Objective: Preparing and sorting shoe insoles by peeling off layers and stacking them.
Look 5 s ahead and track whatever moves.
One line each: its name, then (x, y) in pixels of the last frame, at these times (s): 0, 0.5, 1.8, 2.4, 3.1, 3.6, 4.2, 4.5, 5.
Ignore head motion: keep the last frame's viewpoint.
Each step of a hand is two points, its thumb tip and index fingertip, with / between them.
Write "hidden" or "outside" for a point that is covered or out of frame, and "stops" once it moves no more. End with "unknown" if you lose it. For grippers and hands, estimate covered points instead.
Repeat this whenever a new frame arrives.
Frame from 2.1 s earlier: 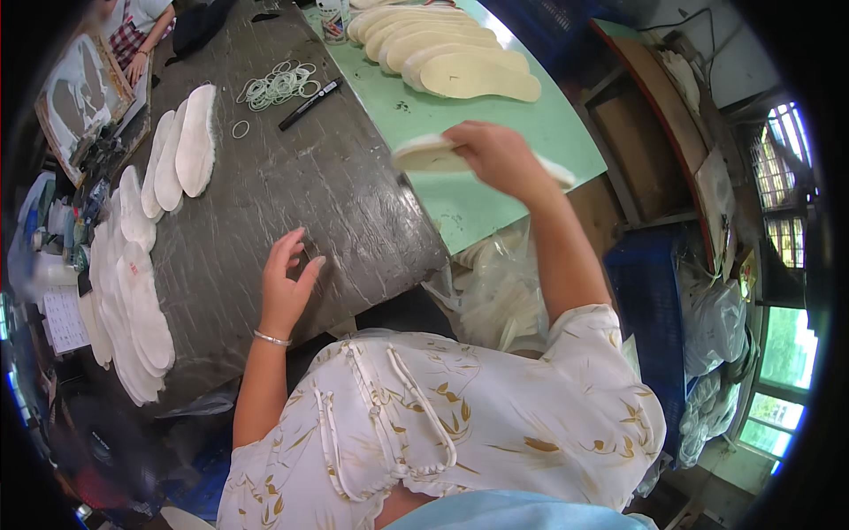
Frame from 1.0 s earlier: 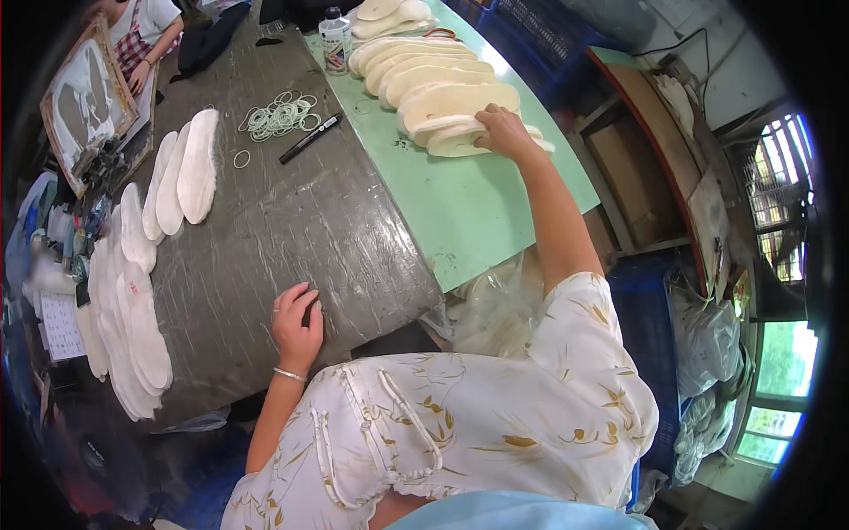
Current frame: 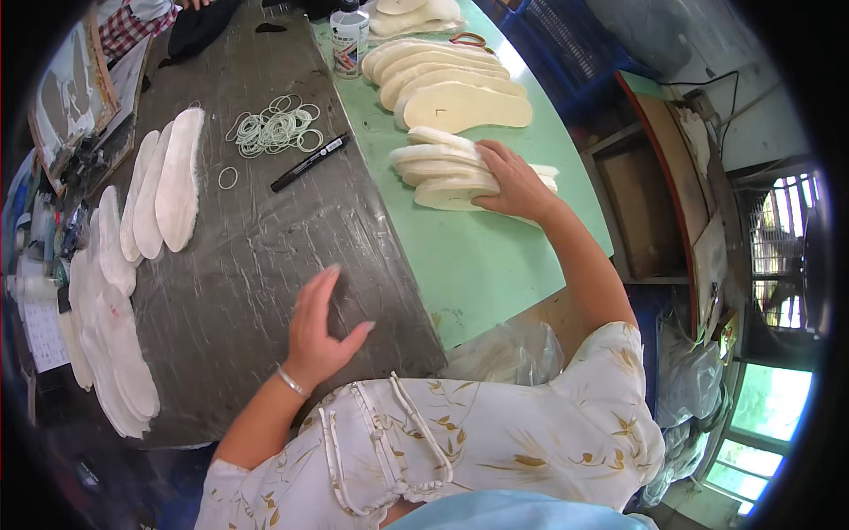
stack of cream fleece insoles: (467, 175) (473, 194) (461, 173) (457, 168) (302, 316) (284, 320) (284, 362) (297, 338) (290, 335)
left hand: (363, 324)/(337, 272) (464, 222)/(462, 177) (461, 215)/(465, 160) (463, 204)/(479, 152) (304, 368)/(270, 298) (284, 379)/(237, 310) (188, 348)/(164, 293) (160, 292)/(187, 268) (195, 315)/(191, 284)
right hand: (478, 200)/(474, 145) (466, 120)/(467, 69) (469, 113)/(458, 91) (469, 143)/(470, 122) (277, 268)/(268, 231) (277, 268)/(263, 245) (271, 297)/(268, 282) (368, 229)/(352, 208) (323, 264)/(340, 219)

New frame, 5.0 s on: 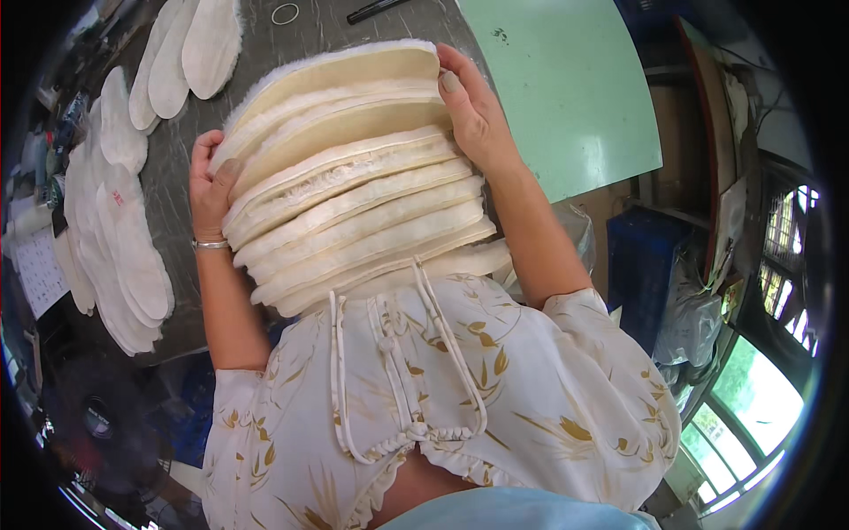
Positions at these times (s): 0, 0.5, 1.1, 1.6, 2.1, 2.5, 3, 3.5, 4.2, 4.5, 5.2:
stack of cream fleece insoles: (358, 179) (350, 198) (346, 194) (349, 190) (341, 192) (342, 196) (322, 178) (316, 150) (325, 156) (330, 154) (336, 167)
cream fleece insole: hidden hidden hidden hidden hidden hidden hidden hidden (302, 73) (293, 73) (291, 27)
left hand: (231, 163)/(225, 132) (230, 176)/(234, 152) (182, 181)/(208, 152) (195, 166)/(213, 147) (211, 165)/(226, 149) (280, 203)/(256, 120) (268, 161)/(251, 106) (299, 170)/(265, 94) (315, 211)/(269, 102) (321, 209)/(284, 103) (336, 223)/(302, 123)
right hand: (430, 88)/(439, 53) (401, 87)/(408, 56) (533, 114)/(487, 85) (472, 119)/(455, 80) (433, 261)/(435, 160) (443, 250)/(420, 218) (358, 226)/(326, 206) (343, 189)/(313, 129) (355, 194)/(290, 85) (303, 90)/(301, 35) (289, 29)/(285, 36)

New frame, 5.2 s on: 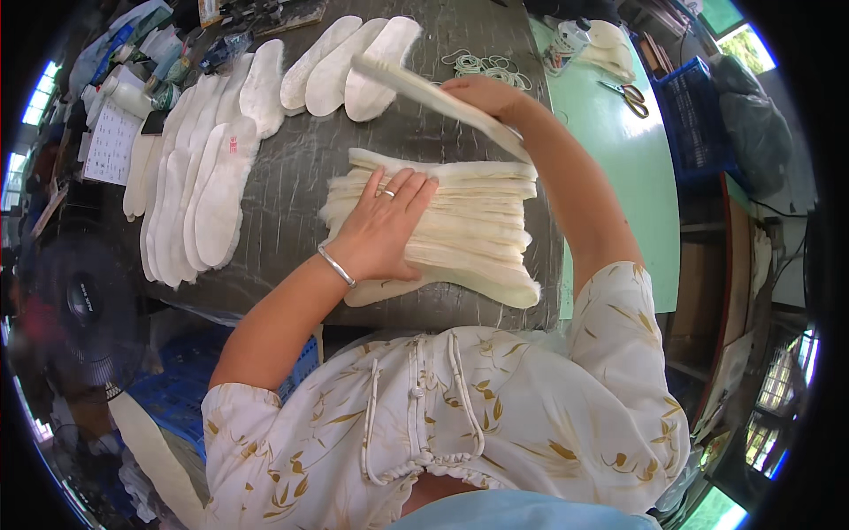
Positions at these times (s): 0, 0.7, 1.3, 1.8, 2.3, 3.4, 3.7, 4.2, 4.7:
stack of cream fleece insoles: (438, 228) (446, 233) (448, 232) (444, 229) (447, 230) (447, 233) (454, 220) (454, 220) (451, 210)
cream fleece insole: (440, 103) (437, 163) hidden hidden hidden hidden hidden hidden hidden
pale green rubber band: hidden hidden hidden (496, 84) (523, 89) (559, 134) (590, 279) (551, 260) (438, 263)
left hand: (414, 272)/(430, 181) (421, 262)/(439, 160) (417, 258)/(430, 172) (425, 261)/(439, 182) (425, 265)/(440, 181) (421, 268)/(436, 189) (423, 259)/(436, 163) (425, 262)/(426, 164) (430, 244)/(422, 154)
right hand: (440, 104)/(431, 108) (428, 160)/(428, 165) (442, 163)/(428, 156) (497, 89)/(498, 87) (520, 65)/(516, 71) (561, 124)/(558, 126) (597, 276)/(592, 273) (547, 275)/(548, 270) (440, 261)/(432, 261)

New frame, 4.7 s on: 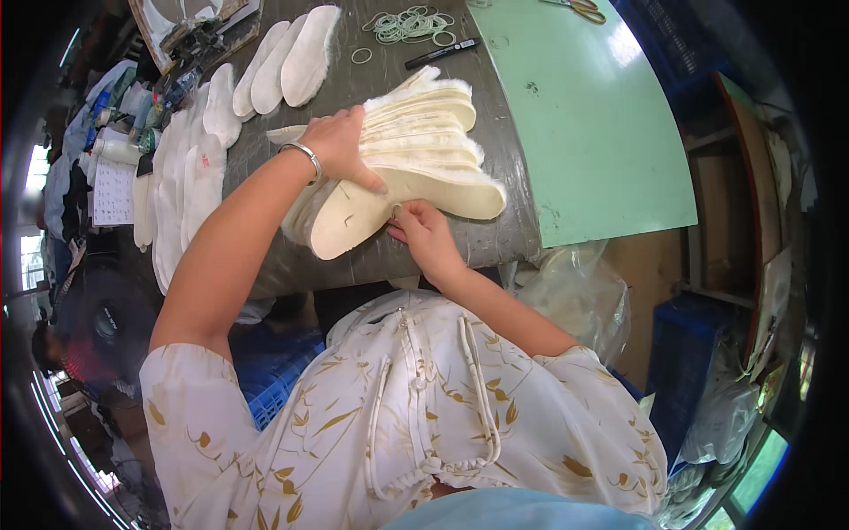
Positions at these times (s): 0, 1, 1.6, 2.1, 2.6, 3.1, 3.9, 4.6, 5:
stack of cream fleece insoles: (393, 159) (282, 140) (304, 179) (301, 176) (298, 174) (295, 171) (401, 133) (453, 149) (450, 145)
pale green rubber band: (397, 212) (271, 103) (356, 100) hidden hidden hidden (345, 18) (434, 154) (453, 154)
left hand: (377, 194)/(354, 118) (249, 138)/(311, 103) (267, 214)/(321, 167) unknown
right hand: (397, 210)/(392, 213) (282, 98)/(287, 92) (360, 93)/(370, 98) (350, 150)/(335, 132) (342, 145)/(336, 126) (364, 118)/(359, 123) (394, 2)/(368, 4) (533, 270)/(470, 210) (451, 206)/(453, 197)

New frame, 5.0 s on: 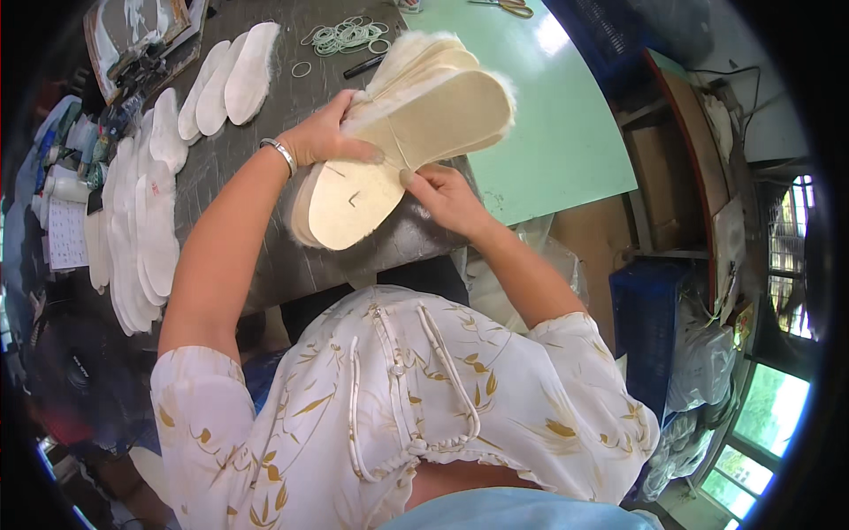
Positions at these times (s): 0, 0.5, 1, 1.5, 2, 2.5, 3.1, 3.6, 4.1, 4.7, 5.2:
stack of cream fleece insoles: (395, 143) (413, 141) (516, 185) (580, 245) (468, 176) (511, 214) (615, 323) (562, 368) (554, 328) (572, 297) (572, 297)
pale green rubber band: (399, 151) (390, 161) (460, 183) (542, 235) (514, 89) (527, 131) (589, 304) (534, 352) hidden hidden hidden
clear plastic bag: (541, 265) (541, 265) (541, 265) (541, 265) (555, 320) (499, 307) (545, 327) (545, 327) (545, 327) (524, 314) (538, 306)
left hand: (377, 163)/(371, 109) (375, 154)/(361, 100) (463, 174)/(461, 84) (545, 223)/(542, 154) (452, 116)/(461, 125) (502, 165)/(500, 170) (593, 307)/(578, 251) (521, 377)/(520, 338) (523, 324)/(520, 296) (473, 322)/(475, 295) (495, 302)/(473, 273)
right hand: (403, 200)/(402, 192) (437, 177)/(443, 170) (471, 210)/(447, 162) (580, 265)/(552, 213) (577, 268)/(578, 266) (449, 372)/(437, 363) (606, 336)/(582, 298) (552, 370)/(530, 353) (538, 317)/(522, 301) (508, 325)/(499, 329) (457, 312)/(456, 311)

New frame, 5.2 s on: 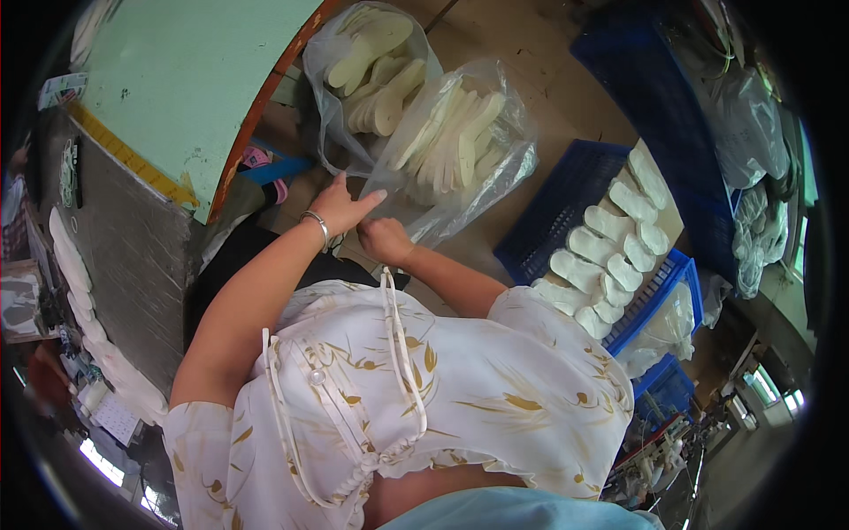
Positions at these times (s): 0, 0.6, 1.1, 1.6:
clear plastic bag: (454, 152) (432, 162) (430, 156) (453, 160)
left hand: (376, 198)/(341, 178) (328, 232)/(327, 236) (331, 219)/(333, 222) (339, 218)/(339, 221)
right hand: (362, 228)/(364, 225) (487, 127)/(499, 103) (553, 136)/(552, 142) (575, 157)/(580, 157)

